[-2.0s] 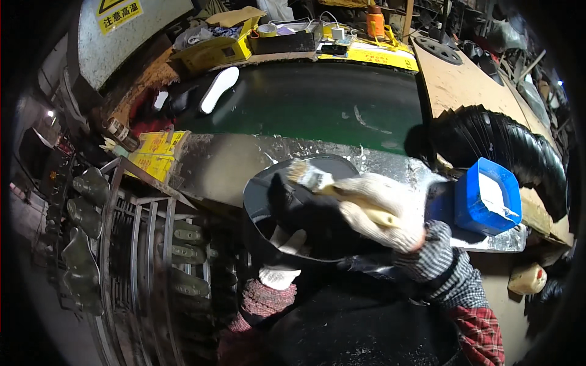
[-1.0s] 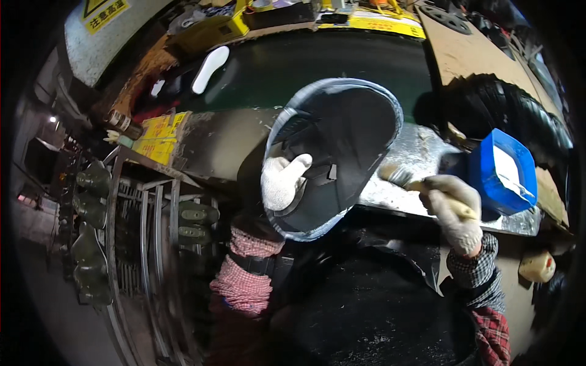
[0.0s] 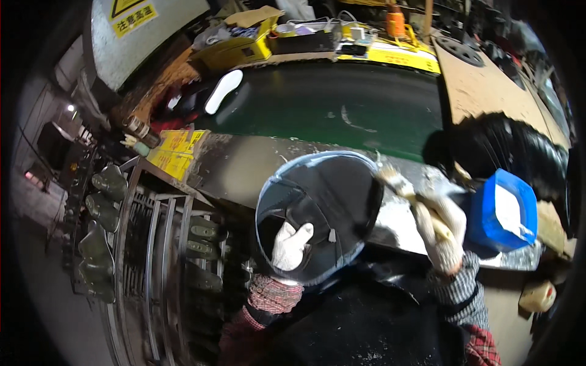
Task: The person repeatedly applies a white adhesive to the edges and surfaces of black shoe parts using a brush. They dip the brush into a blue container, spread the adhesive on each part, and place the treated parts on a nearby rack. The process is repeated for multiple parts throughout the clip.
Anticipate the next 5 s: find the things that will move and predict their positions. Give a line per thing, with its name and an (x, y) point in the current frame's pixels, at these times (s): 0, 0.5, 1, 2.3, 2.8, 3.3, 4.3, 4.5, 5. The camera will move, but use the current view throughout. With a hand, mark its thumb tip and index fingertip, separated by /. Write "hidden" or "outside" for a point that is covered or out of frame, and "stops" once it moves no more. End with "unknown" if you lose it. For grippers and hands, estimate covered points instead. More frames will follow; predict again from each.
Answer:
wooden-handled glue brush: (414, 199) (411, 219) (352, 246) (528, 240) (360, 253) (355, 239) (359, 238) (450, 213) (528, 249)
black shoe upper: (319, 218) (224, 101) stops
green shoe last with white insole: hidden hidden outside (298, 231) (318, 242) (326, 231) (292, 219) (264, 148) (253, 84)
left hand: (311, 225)/(308, 198) (251, 154)/(251, 148) outside (266, 254)/(309, 269) (278, 258)/(314, 263) (285, 249)/(319, 248) (246, 232)/(281, 235) (232, 173)/(251, 175) (433, 121)/(438, 133)
right hand: (417, 210)/(417, 198) (418, 226)/(418, 213) (375, 249)/(370, 237) (533, 233)/(527, 232) (365, 232)/(362, 223) (346, 254)/(342, 256) (368, 250)/(362, 238) (453, 236)/(456, 222) (528, 269)/(532, 258)

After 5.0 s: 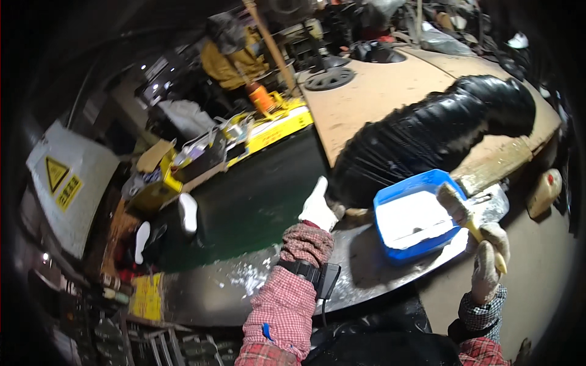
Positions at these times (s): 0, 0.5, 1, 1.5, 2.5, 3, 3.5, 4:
wooden-handled glue brush: (472, 226) (472, 195) (460, 220) (378, 256) (277, 358) (325, 257) (335, 298) (310, 313)
black shoe upper: (341, 192) (274, 207) (237, 291) (233, 312) (262, 294) (246, 314) (200, 250) (162, 254)
left hand: (315, 179)/(328, 184) (259, 210)/(257, 207) (232, 310)/(219, 290) (247, 324)/(249, 316) (256, 304)/(264, 310) (254, 324)/(255, 311) (216, 260)/(212, 259) outside
right hand: (484, 243)/(484, 229) (473, 212)/(471, 193) (458, 217)/(461, 212) (395, 268)/(390, 253) (285, 363)/(277, 353) (336, 278)/(328, 264) (343, 307)/(338, 293) (321, 313)/(319, 300)

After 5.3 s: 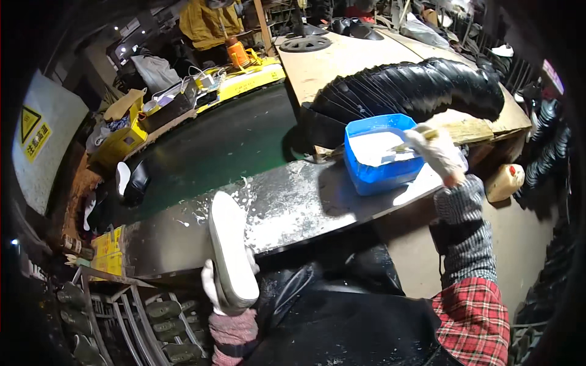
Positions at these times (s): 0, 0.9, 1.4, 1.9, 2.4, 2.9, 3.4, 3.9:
wooden-handled glue brush: (412, 142) (228, 208) (241, 301) (266, 202) (226, 227) (413, 166) (449, 151) (424, 141)
green shoe last with white insole: (233, 249) (261, 268) (251, 253) (262, 260) (255, 263) (168, 188) (149, 164) (149, 164)
black shoe upper: hidden hidden hidden hidden hidden (297, 140) (311, 118) (194, 229)
left hand: (206, 265)/(231, 251) (231, 296)/(250, 283) (218, 291)/(231, 275) (225, 293)/(239, 281) (213, 293)/(229, 280) (160, 219)/(168, 216) (278, 126)/(288, 120) (199, 256)/(192, 244)
right hand: (416, 128)/(416, 132) (227, 211)/(228, 209) (245, 296)/(238, 290) (271, 210)/(267, 204) (236, 239)/(220, 237) (428, 179)/(424, 164) (460, 163)/(457, 151) (419, 144)/(421, 141)

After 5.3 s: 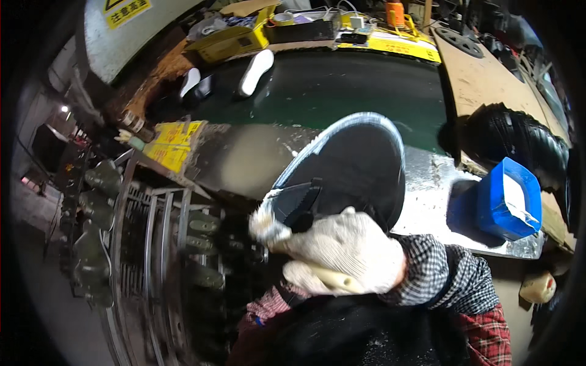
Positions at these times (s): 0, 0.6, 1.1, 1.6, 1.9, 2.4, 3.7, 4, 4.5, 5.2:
wooden-handled glue brush: (302, 256) (463, 193) (426, 233) (415, 229) (373, 239) (387, 266) (370, 227) (369, 205) (338, 275) (380, 214)
black shoe upper: (339, 183) (337, 210) (295, 151) (254, 93) stops
green shoe last with white insole: hidden hidden hidden outside outside outside (306, 223) (315, 230) (322, 221) (324, 225)
left hand: (341, 216)/(345, 206) (330, 215)/(341, 209) (313, 170)/(309, 155) (213, 208)/(215, 205) outside outside (272, 245)/(310, 257) (280, 249)/(310, 251) (283, 246)/(315, 242) (279, 249)/(315, 249)
right hand: (303, 268)/(295, 233) (467, 198)/(461, 190) (433, 246)/(434, 230) (426, 239)/(426, 224) (395, 249)/(393, 232) (395, 275)/(393, 262) (387, 231)/(382, 211) (368, 201)/(362, 193) (339, 261)/(338, 254) (386, 216)/(380, 203)

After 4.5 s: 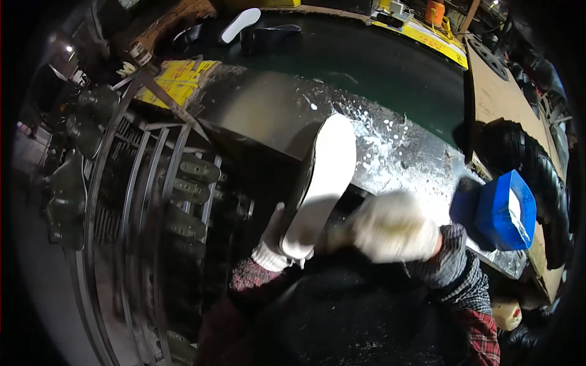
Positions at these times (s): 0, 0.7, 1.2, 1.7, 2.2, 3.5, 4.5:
wooden-handled glue brush: (353, 234) (393, 183) (363, 175) (557, 246) (564, 209) (533, 239) (415, 174)
green shoe last with white insole: (320, 186) (319, 190) (297, 189) (261, 55) (243, 30) stops
black shoe upper: hidden hidden hidden (502, 143) (506, 143) (304, 124) (305, 174)
nested stack of black shoe uppers: (522, 160) (522, 160) (522, 160) (522, 160) (525, 178) (505, 147) (505, 147)
left hand: (277, 202)/(312, 204) (273, 205)/(313, 211) (256, 199)/(296, 200) (274, 63)/(288, 70) (479, 126)/(476, 134) (287, 136)/(284, 105) (316, 187)/(314, 166)
right hand: (358, 218)/(354, 212) (400, 185)/(394, 173) (371, 205)/(362, 186) (551, 259)/(557, 251) (556, 196)/(559, 194) (533, 236)/(534, 236) (430, 175)/(423, 170)

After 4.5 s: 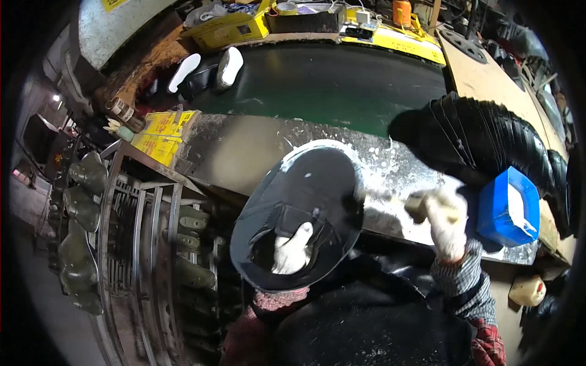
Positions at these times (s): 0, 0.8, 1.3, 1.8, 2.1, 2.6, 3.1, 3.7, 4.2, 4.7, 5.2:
wooden-handled glue brush: (405, 201) (436, 232) (411, 262) (413, 234) (392, 229) (400, 238) (400, 238) (527, 204) (415, 234) (367, 172) (343, 299)
black shoe upper: (298, 216) (321, 198) (279, 193) (234, 81) stops
green shoe last with white insole: hidden hidden hidden hidden (195, 282) (192, 270) (227, 291) (343, 227) (303, 228) (316, 229) (311, 233)
left hand: (309, 229)/(305, 207) (334, 215)/(340, 206) (300, 205)/(298, 191) (246, 160)/(248, 148) (221, 298)/(220, 292) (192, 259)/(185, 268) (224, 305)/(237, 292) (305, 232)/(347, 219) (273, 245)/(313, 243) (283, 248)/(317, 247) (279, 247)/(313, 249)
right hand: (420, 200)/(413, 195) (448, 234)/(444, 234) (418, 284)/(418, 262) (429, 246)/(426, 231) (414, 238)/(412, 223) (420, 248)/(419, 234) (423, 245)/(420, 228) (535, 199)/(533, 198) (444, 235)/(436, 218) (367, 185)/(365, 181) (358, 305)/(350, 288)

